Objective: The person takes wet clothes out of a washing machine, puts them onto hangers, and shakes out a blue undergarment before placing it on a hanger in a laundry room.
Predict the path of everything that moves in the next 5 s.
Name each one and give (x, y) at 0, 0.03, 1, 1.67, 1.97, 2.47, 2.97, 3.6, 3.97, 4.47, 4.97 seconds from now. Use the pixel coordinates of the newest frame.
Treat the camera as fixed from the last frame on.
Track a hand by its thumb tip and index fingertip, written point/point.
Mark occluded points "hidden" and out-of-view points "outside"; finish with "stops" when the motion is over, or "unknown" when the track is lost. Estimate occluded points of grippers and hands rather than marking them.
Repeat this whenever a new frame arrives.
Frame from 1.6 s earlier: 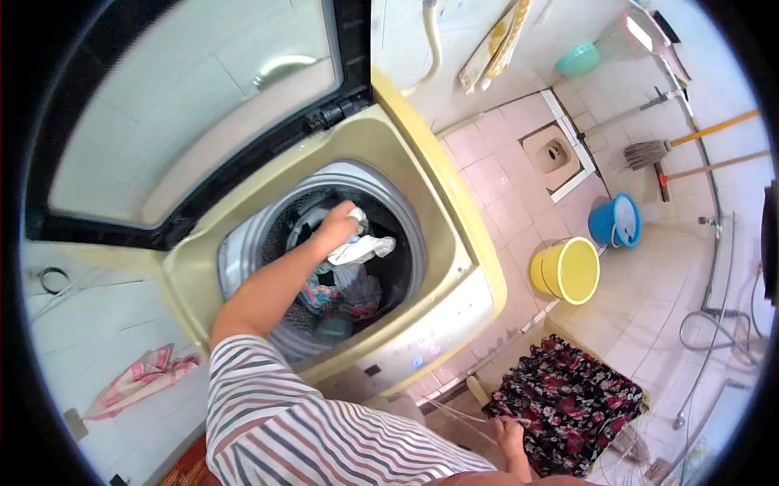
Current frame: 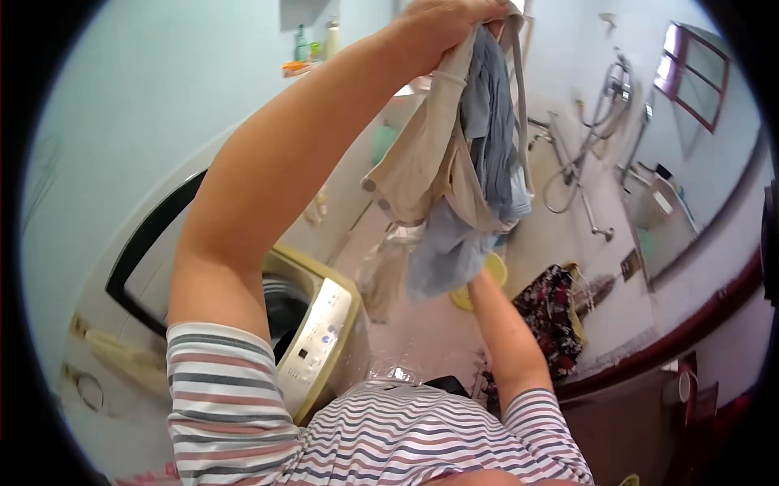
light blue underwear: (475, 194) (485, 195) (404, 261) (419, 325) (422, 373) (422, 373) (422, 373) (416, 388) (427, 371) (472, 324) (412, 334)
cream-white bra: (426, 164) (440, 168) (537, 203) (399, 212) (378, 341) (455, 375) (407, 388) (350, 440) (385, 424) (391, 367) (372, 371)
pink wire hangers: hidden hidden (636, 182) (517, 229) (445, 255) (479, 296) hidden hidden hidden (492, 397) (526, 382)
left hand: (491, 2)/(501, 14) (504, 6)/(512, 17) (425, 217)/(425, 217) (429, 289)/(442, 291) (485, 400)/(491, 403) (464, 442)/(480, 441) (422, 364)/(424, 363) (373, 449)/(367, 442) (389, 425)/(384, 415) (441, 362)/(445, 351) (394, 334)/(397, 328)
right hand: (441, 221)/(435, 215) (442, 224)/(435, 217) (627, 187)/(619, 186) (367, 112)/(359, 109) (382, 284)/(376, 282) (441, 326)/(438, 324) (436, 413)/(429, 417) (429, 386)/(428, 389) (438, 385)/(438, 387) (472, 360)/(473, 351) (489, 349)/(490, 352)

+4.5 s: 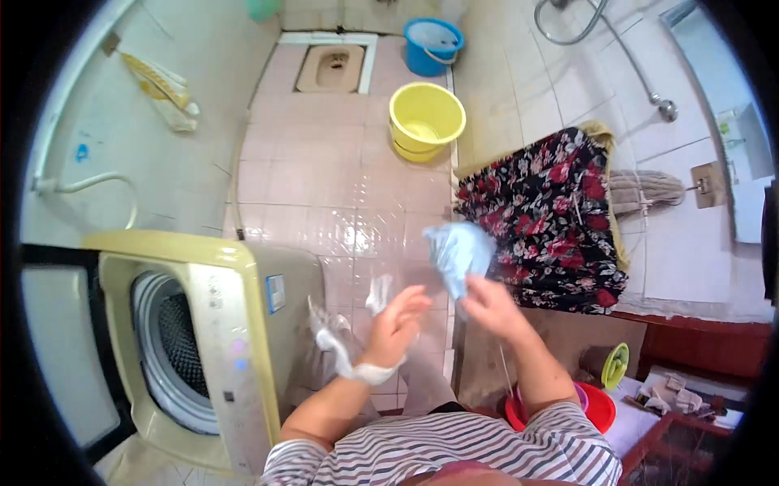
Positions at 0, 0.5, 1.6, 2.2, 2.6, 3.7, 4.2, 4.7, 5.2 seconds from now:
light blue underwear: (459, 254) (362, 343) (278, 387) (375, 242) (438, 288) (259, 296) (325, 205) (406, 111) (449, 4)
cream-white bra: (347, 352) (325, 438) outside (280, 382) (222, 407) (220, 432) hidden hidden hidden
pink wire hangers: (505, 358) (543, 317) (223, 241) (502, 182) (532, 158) (365, 294) (574, 231) (582, 230) (599, 179)
left hand: (419, 321)/(420, 297) (328, 351)/(331, 335) (240, 372)/(253, 356) (292, 273)/(289, 250) (234, 322)/(238, 300) (253, 314)/(264, 301) (345, 213)/(351, 211) (411, 96)/(415, 99) (437, 18)/(443, 21)
right hand: (464, 301)/(460, 281) (491, 286)/(491, 285) (255, 382)/(253, 355) (489, 140)/(462, 134) (569, 61)/(550, 48) (204, 212)/(201, 214) (641, 196)/(639, 193) (617, 251)/(623, 236) (515, 27)/(531, 14)

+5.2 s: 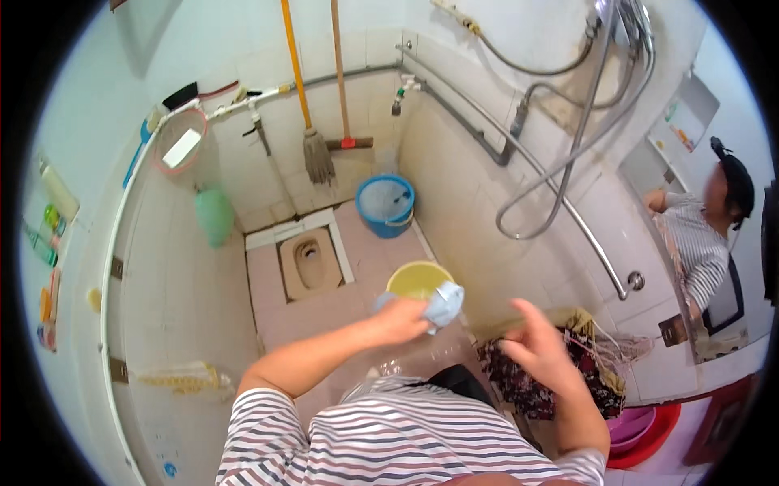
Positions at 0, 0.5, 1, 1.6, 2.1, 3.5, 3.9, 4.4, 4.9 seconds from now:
light blue underwear: (436, 305) (360, 228) (364, 155) (392, 141) (394, 154) (397, 152) (397, 154) (388, 151) (398, 153)
left hand: (431, 321)/(434, 314) (370, 231)/(374, 226) (364, 154)/(368, 154) (395, 133)/(398, 137) (408, 144)/(406, 145) (400, 131)/(402, 132) (394, 150)/(394, 153) (389, 151)/(397, 156) (403, 143)/(405, 146)
right hand: (508, 345)/(515, 305) (373, 208)/(372, 200) (372, 130)/(371, 127) (412, 84)/(422, 86) (418, 131)/(425, 136) (407, 153)/(405, 160) (411, 145)/(409, 145) (387, 151)/(390, 147) (405, 146)/(405, 149)

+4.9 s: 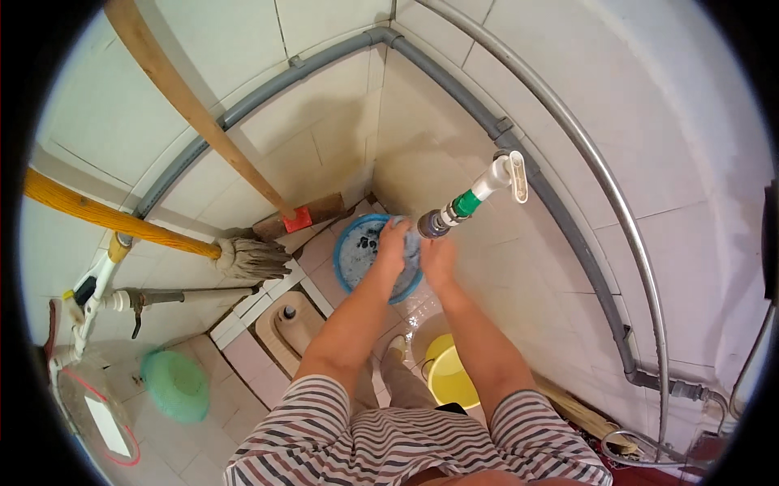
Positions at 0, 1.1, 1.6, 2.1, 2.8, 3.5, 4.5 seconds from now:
light blue underwear: (410, 247) (402, 250) (420, 251) (404, 247) (395, 246) (417, 240) (391, 226)
left hand: (411, 217)/(413, 217) (396, 231)/(396, 236) (401, 210)/(412, 220) (414, 228)/(410, 222) (386, 235)/(390, 219) (405, 229)/(403, 216) (383, 203)/(390, 187)
right hand: (422, 235)/(422, 238) (407, 231)/(407, 236) (412, 236)/(417, 224) (413, 229)/(420, 225) (400, 234)/(400, 222) (468, 218)/(471, 205) (406, 219)/(388, 222)

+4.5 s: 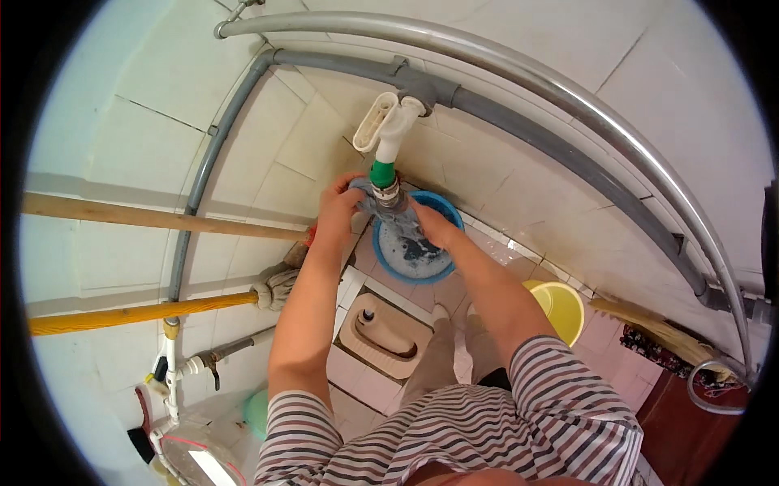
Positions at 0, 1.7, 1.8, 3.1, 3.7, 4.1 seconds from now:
light blue underwear: (389, 209) (314, 392) (314, 401) outside (284, 422) (283, 419)
left hand: (363, 194)/(366, 176) (292, 399)/(289, 387) (289, 405)/(288, 392) outside (282, 425)/(275, 423) (293, 430)/(284, 409)
right hand: (405, 195)/(394, 204) (301, 396)/(305, 395) (302, 408)/(307, 406) outside (286, 430)/(282, 422) (289, 420)/(272, 415)

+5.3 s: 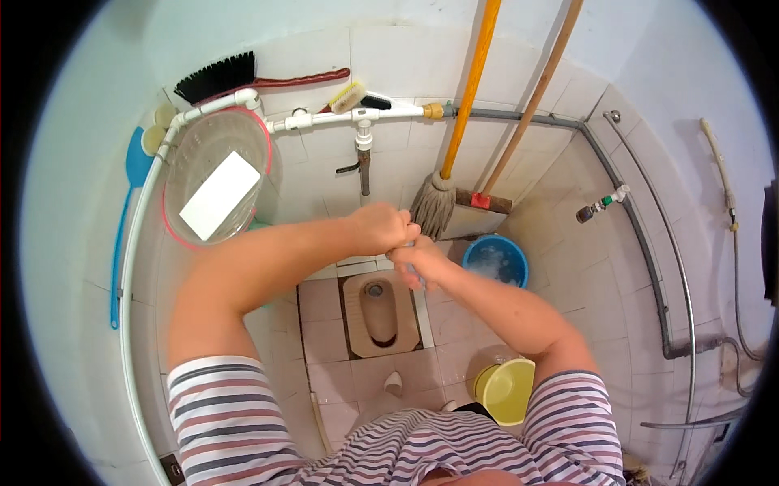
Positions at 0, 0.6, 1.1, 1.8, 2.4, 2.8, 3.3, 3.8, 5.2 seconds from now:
light blue underwear: (411, 258) (406, 226) (439, 241) (417, 230) (400, 233) (419, 229) (411, 321) (391, 244) (500, 295)
left hand: (398, 245)/(403, 237) (404, 235)/(403, 223) (403, 260)/(422, 240) (405, 227)/(407, 216) (401, 250)/(401, 244) (386, 245)/(387, 216) (381, 296)/(401, 288) (379, 247)/(384, 235) (492, 294)/(485, 285)
right hand: (392, 258)/(401, 261) (409, 232)/(407, 209) (435, 255)/(428, 252) (399, 247)/(406, 242) (407, 231)/(401, 214) (418, 243)/(417, 232) (384, 320)/(388, 318) (382, 255)/(388, 243) (503, 310)/(518, 286)

